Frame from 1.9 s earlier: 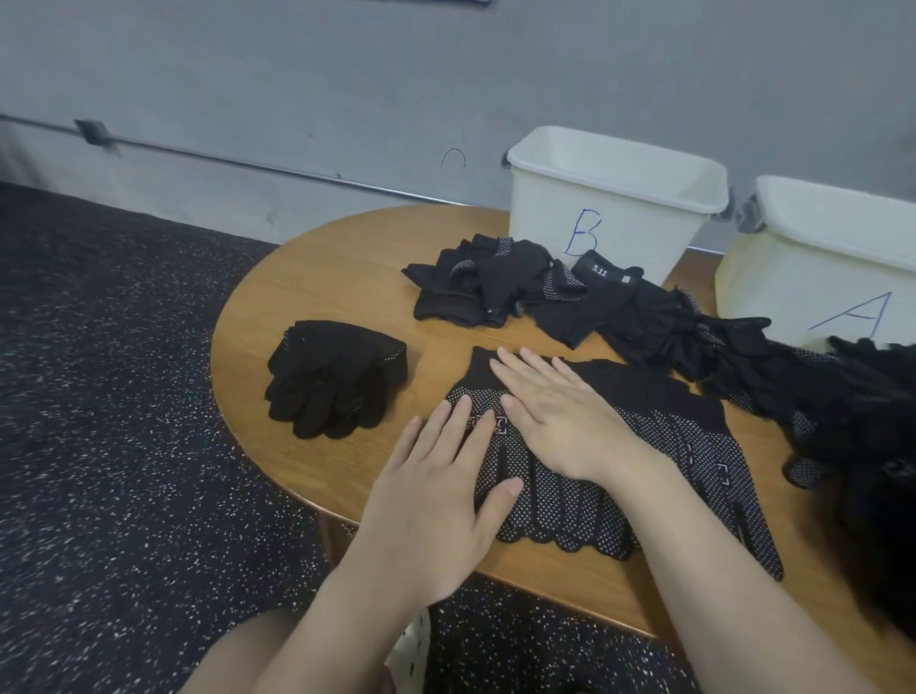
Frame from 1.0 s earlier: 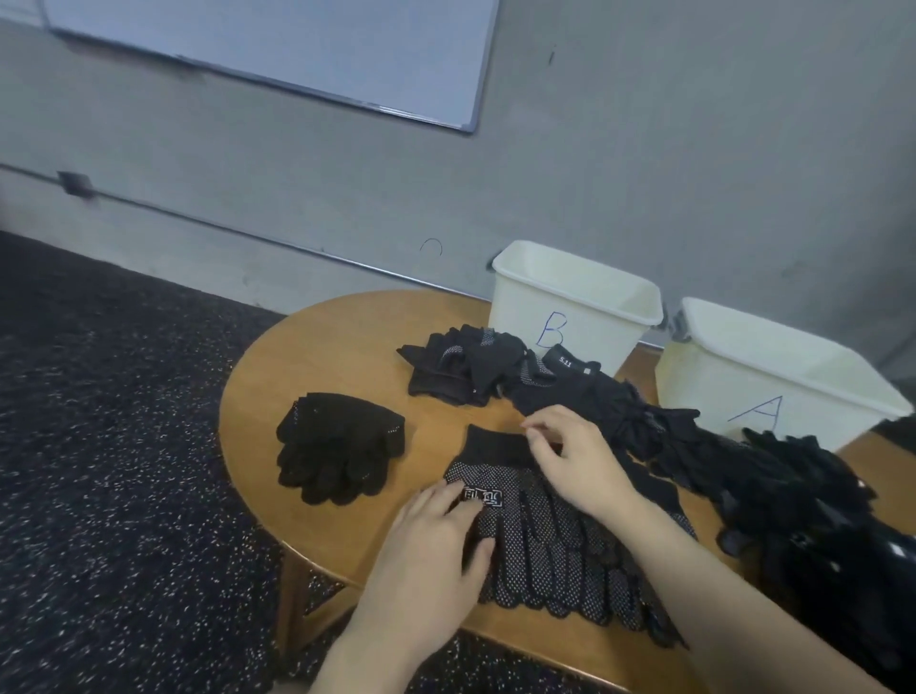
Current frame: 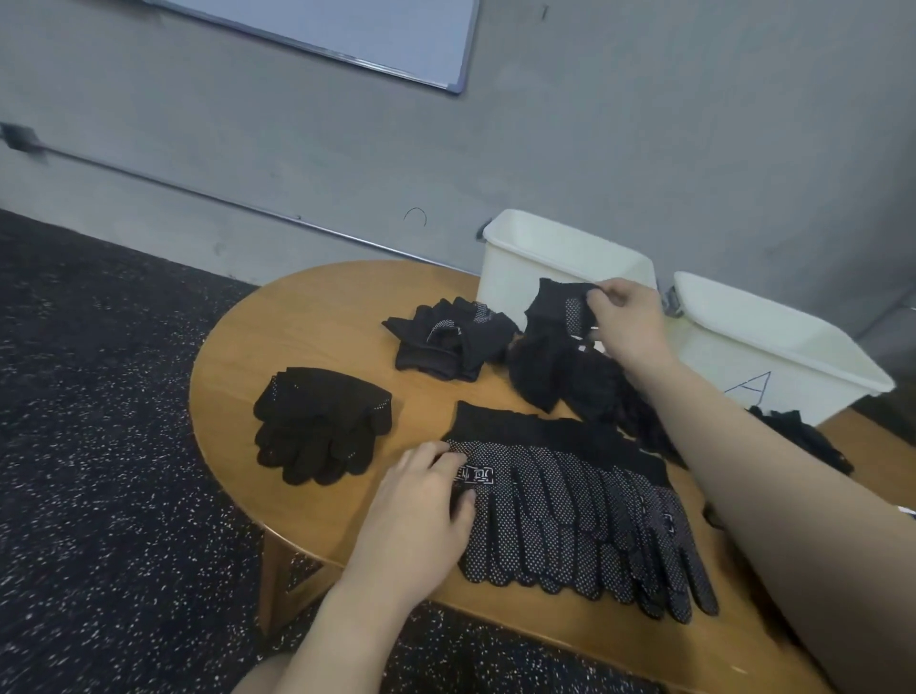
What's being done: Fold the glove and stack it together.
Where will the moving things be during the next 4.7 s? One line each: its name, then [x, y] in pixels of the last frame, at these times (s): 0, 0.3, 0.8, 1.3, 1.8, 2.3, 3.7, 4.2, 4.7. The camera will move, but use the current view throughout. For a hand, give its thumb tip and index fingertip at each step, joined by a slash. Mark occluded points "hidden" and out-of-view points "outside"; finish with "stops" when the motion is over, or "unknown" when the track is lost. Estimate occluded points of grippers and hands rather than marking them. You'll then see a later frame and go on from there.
black glove with white grip dots: [558, 332] [630, 318] [567, 504] [537, 485] [474, 484] [566, 528] [493, 483] [489, 470] [469, 475]
left hand: [472, 478]/[466, 436] [466, 485]/[461, 459] [455, 489]/[459, 425] [485, 449]/[477, 498] [416, 446]/[426, 456] [497, 470]/[489, 462] [414, 482]/[419, 497] [413, 480]/[407, 479] [406, 480]/[391, 471]
right hand: [593, 298]/[577, 305] [664, 269]/[639, 282] [575, 400]/[542, 406] [524, 432]/[511, 449] [501, 524]/[487, 515] [497, 494]/[501, 484] [497, 407]/[536, 443] [485, 404]/[503, 427] [473, 410]/[482, 400]

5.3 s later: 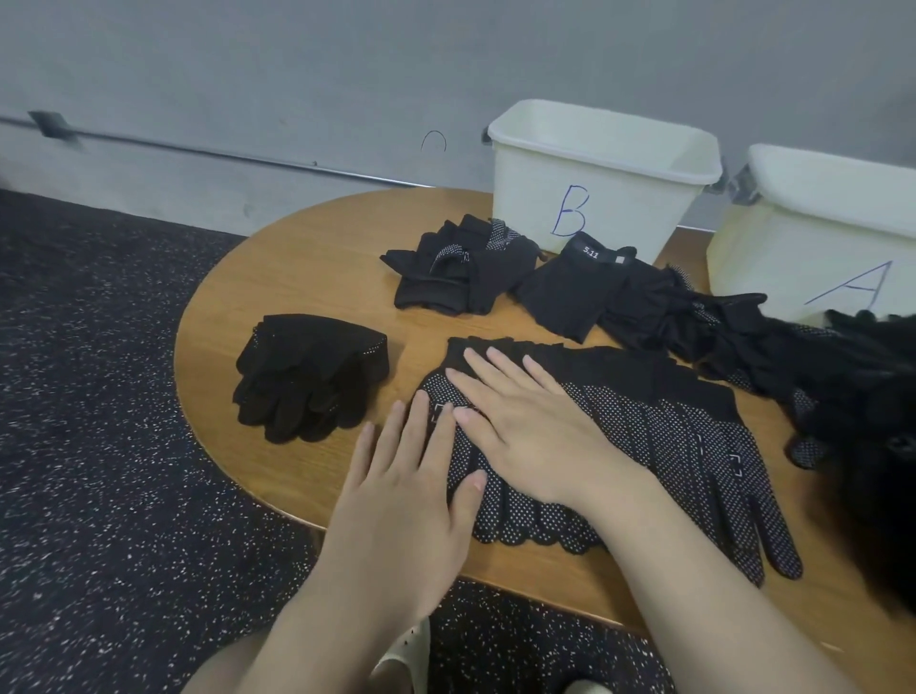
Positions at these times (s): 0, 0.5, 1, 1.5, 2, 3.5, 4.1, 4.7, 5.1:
black glove with white grip dots: [498, 262] [498, 262] [498, 262] [491, 263] [503, 165] [476, 409] [529, 412] [570, 458] [481, 417]
left hand: [478, 462]/[449, 385] [481, 471]/[411, 376] [490, 432]/[459, 353] [495, 431]/[471, 358] [491, 422]/[467, 364] [427, 390]/[443, 403] [483, 432]/[519, 367] [527, 486]/[541, 420] [446, 430]/[457, 436]
right hand: [459, 402]/[448, 360] [467, 408]/[463, 351] [514, 261]/[509, 256] [513, 247]/[507, 252] [559, 134]/[544, 150] [544, 366]/[542, 381] [485, 446]/[493, 359] [626, 377]/[593, 376] [522, 340]/[518, 359]

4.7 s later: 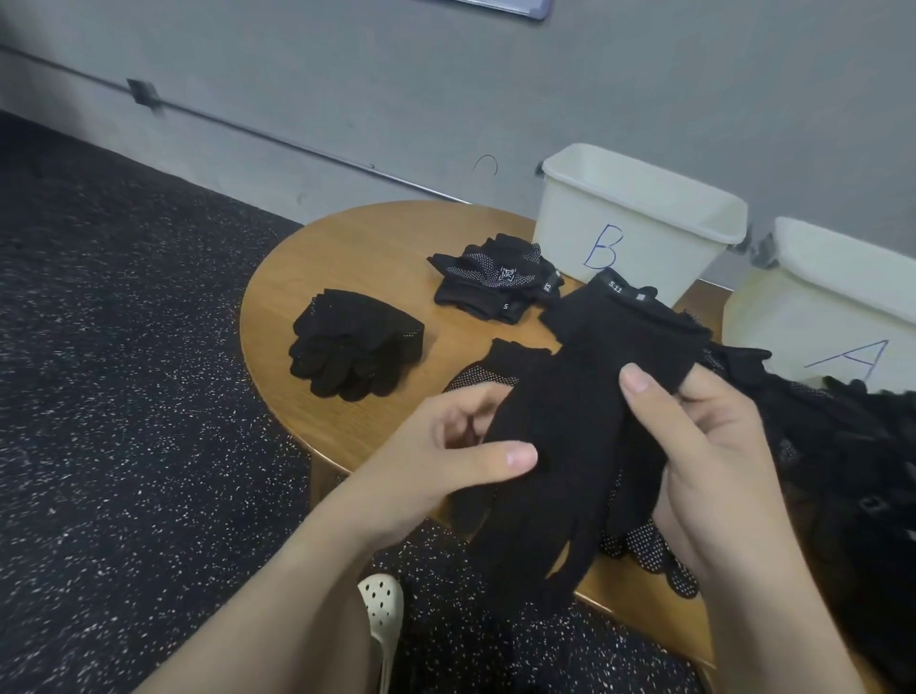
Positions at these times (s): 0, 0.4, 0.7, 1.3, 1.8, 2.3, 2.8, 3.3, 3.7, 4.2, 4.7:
black glove with white grip dots: [572, 429] [499, 392] [497, 378] [484, 383] [489, 383] [489, 388] [498, 389] [508, 386] [500, 388] [503, 380] [499, 374]
left hand: [533, 450]/[552, 406] [468, 406]/[478, 412] [447, 403]/[446, 424] [420, 397]/[421, 423] [416, 403]/[415, 410] [408, 405]/[408, 436] [478, 502]/[478, 443] [474, 473]/[472, 464] [498, 497]/[495, 455] [502, 477]/[498, 481] [484, 416]/[495, 393]
right hand: [627, 374]/[601, 374] [546, 341]/[539, 359] [536, 332]/[570, 369] [521, 343]/[559, 372] [525, 345]/[543, 365] [526, 348]/[542, 359] [528, 357]/[540, 351] [530, 358]/[534, 366] [529, 360]/[536, 368] [527, 362]/[536, 370] [533, 352]/[543, 325]

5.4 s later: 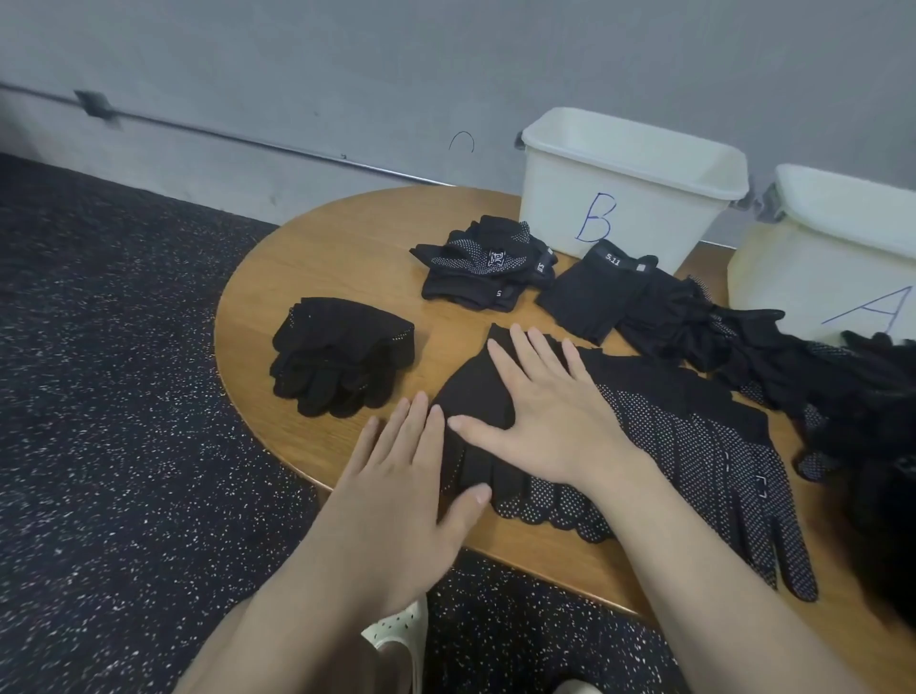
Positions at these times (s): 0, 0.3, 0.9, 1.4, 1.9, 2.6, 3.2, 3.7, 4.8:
black glove with white grip dots: [481, 401] [481, 401] [552, 380] [540, 371] [502, 450] [497, 514] [502, 463] [497, 447] [515, 448]
left hand: [483, 478]/[439, 384] [484, 401]/[482, 350] [523, 422]/[512, 361] [520, 421]/[511, 364] [472, 413]/[468, 386] [489, 468]/[495, 400] [464, 419]/[474, 407] [464, 391]/[476, 376] [456, 447]/[473, 427]
right hand: [455, 411]/[491, 332] [495, 391]/[528, 321] [543, 344]/[561, 331] [528, 340]/[536, 337] [521, 371]/[519, 370] [514, 455]/[502, 432] [500, 418]/[501, 381] [493, 414]/[498, 377] [530, 402]/[504, 389]

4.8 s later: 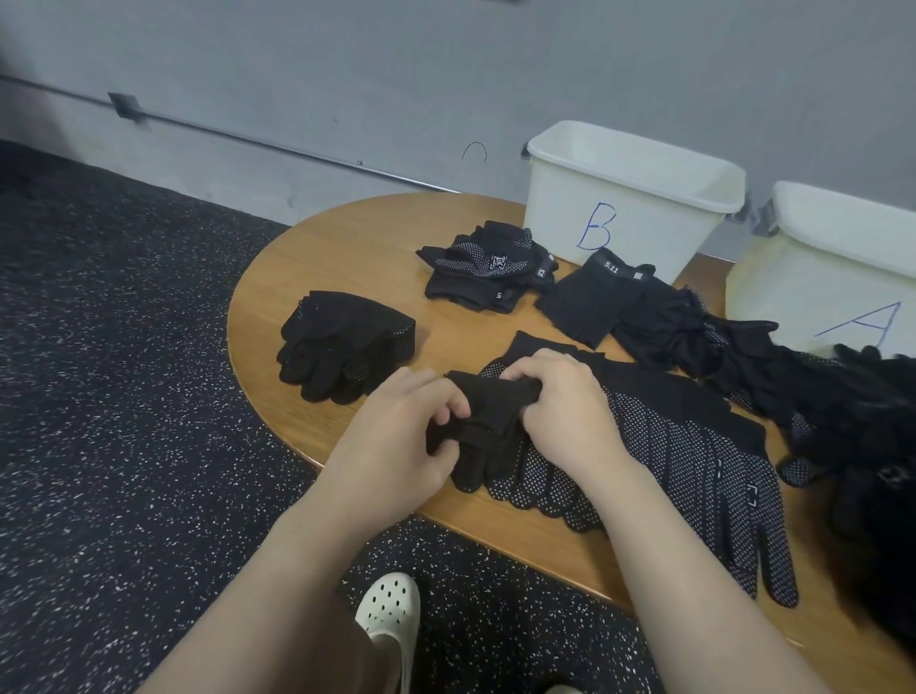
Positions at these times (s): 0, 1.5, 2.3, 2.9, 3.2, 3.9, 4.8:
black glove with white grip dots: [488, 418] [501, 428] [486, 420] [381, 303] [350, 301] [345, 318] [346, 324]
left hand: [447, 436]/[465, 417] [481, 384]/[483, 357] [480, 398]/[474, 393] [361, 319]/[372, 319] [319, 309]/[331, 314] [286, 323]/[274, 313] [326, 331]/[318, 298]
right hand: [522, 399]/[497, 385] [528, 393]/[536, 395] [491, 397]/[502, 401] [409, 294]/[411, 284] [373, 295]/[386, 272] [376, 296]/[398, 274] [352, 330]/[360, 297]

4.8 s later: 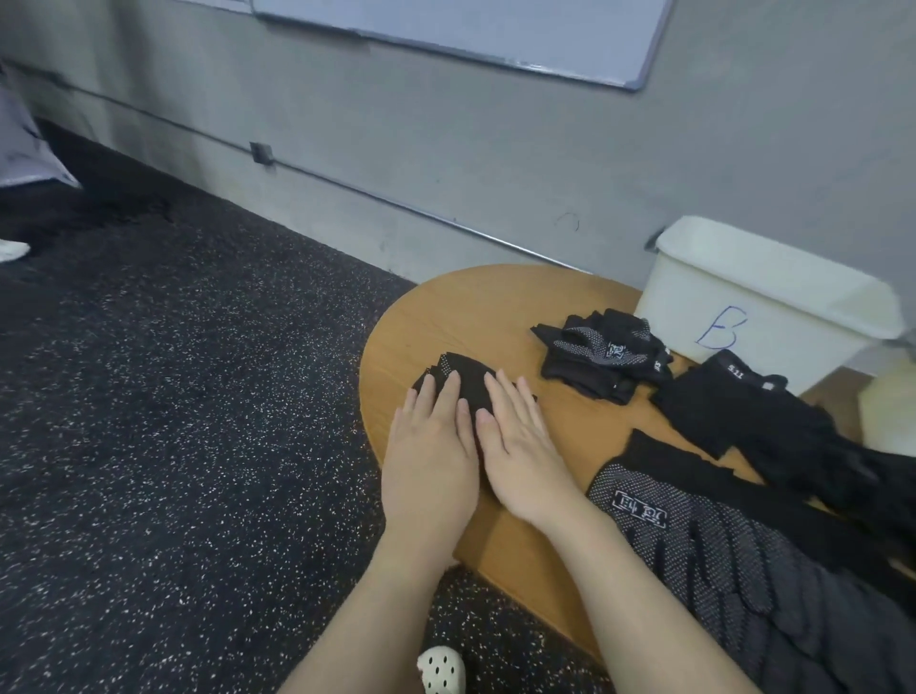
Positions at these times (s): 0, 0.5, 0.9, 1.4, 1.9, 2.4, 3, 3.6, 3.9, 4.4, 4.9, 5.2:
black glove with dotted palm and logo: [604, 348] [604, 348] [604, 348] [596, 337] [775, 361] [697, 577] [687, 501] [703, 519] [673, 492] [641, 473] [666, 458] [677, 456]
left hand: [459, 406]/[450, 370] [552, 477]/[557, 437] [642, 534]/[641, 482] [640, 527]/[640, 481] [651, 486]/[643, 470] [711, 545]/[697, 515] [607, 460]/[626, 488] [672, 503]/[674, 484] [626, 471]/[638, 476] [586, 464]/[597, 465] [700, 503]/[686, 425] [663, 472]/[673, 417]
right hand: [482, 408]/[487, 372] [618, 412]/[610, 394] [644, 395]/[637, 369] [634, 340]/[629, 341] [815, 284]/[801, 310] [705, 504]/[687, 495] [762, 484]/[751, 480] [738, 468]/[723, 459] [737, 453]/[738, 475] [706, 427]/[692, 437] [704, 418]/[701, 413] [712, 428]/[698, 417]

